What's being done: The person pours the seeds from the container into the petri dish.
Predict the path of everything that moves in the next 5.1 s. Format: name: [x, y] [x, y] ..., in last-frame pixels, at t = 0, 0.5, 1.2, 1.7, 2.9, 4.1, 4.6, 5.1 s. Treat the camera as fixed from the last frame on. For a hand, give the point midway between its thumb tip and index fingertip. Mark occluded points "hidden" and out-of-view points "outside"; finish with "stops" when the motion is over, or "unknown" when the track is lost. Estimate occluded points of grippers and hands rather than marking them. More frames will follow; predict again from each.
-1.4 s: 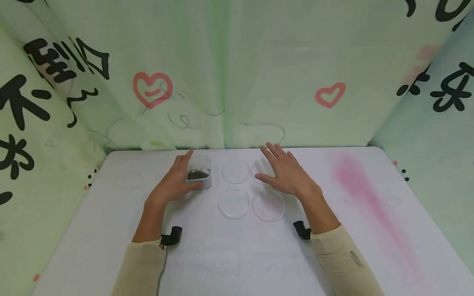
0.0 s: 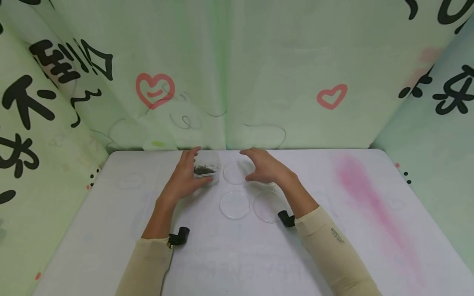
clear plastic seed container: [206, 167] [206, 164] [211, 162] [215, 161] [218, 161] [222, 161] stops
left hand: [213, 162] [213, 160] [217, 157] [220, 158] [225, 157] [230, 154] stops

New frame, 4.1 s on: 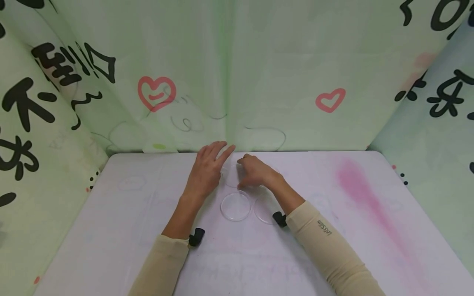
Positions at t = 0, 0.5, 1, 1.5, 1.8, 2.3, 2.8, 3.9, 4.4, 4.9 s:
clear plastic seed container: [223, 163] [224, 163] [225, 163] [226, 164] [226, 164] [226, 164] [227, 164] [224, 161] [207, 156] [197, 164]
left hand: [231, 155] [233, 156] [235, 157] [234, 158] [235, 158] [236, 158] [237, 159] [231, 156] [211, 154] [199, 161]

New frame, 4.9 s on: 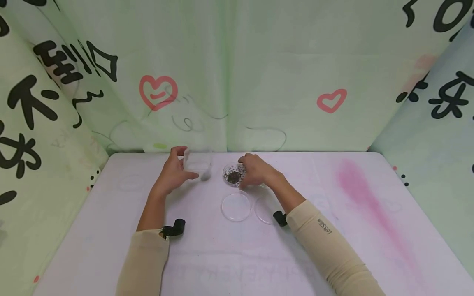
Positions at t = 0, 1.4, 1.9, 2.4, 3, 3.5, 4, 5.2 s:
clear petri dish lid: hidden hidden [264, 174] [264, 174] [266, 175] [266, 174] [259, 163] [238, 160]
left hand: [200, 160] [206, 156] [225, 154] [247, 165] [247, 171] [246, 171] [245, 172] [247, 164]
right hand: [246, 174] [245, 172] [255, 170] [264, 175] [265, 178] [265, 177] [256, 164] [242, 158]

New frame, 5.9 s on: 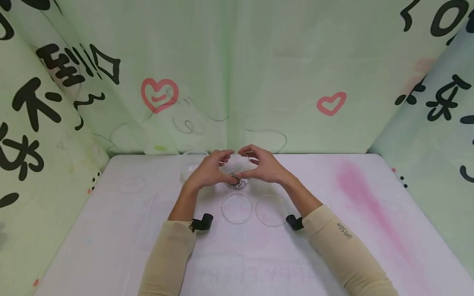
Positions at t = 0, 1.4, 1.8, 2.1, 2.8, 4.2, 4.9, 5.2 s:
clear petri dish lid: [236, 164] [239, 175] stops
left hand: [242, 165] [242, 175] [241, 176] [240, 174] [238, 164] [201, 162] stops
right hand: [245, 164] [247, 177] [248, 177] [248, 176] [250, 172] [245, 204] stops

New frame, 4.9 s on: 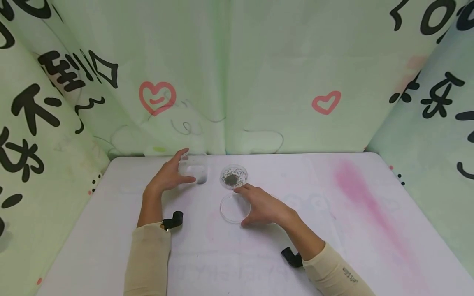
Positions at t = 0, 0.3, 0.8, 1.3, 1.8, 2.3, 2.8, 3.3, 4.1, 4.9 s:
clear plastic seed container: [193, 169] [194, 168] [197, 167] [203, 167] [202, 175] [213, 181] [221, 185] [225, 189] [227, 192] [228, 192]
left hand: [199, 163] [200, 162] [205, 161] [210, 162] [210, 173] [220, 177] [226, 182] [230, 185] [234, 186] [235, 184]

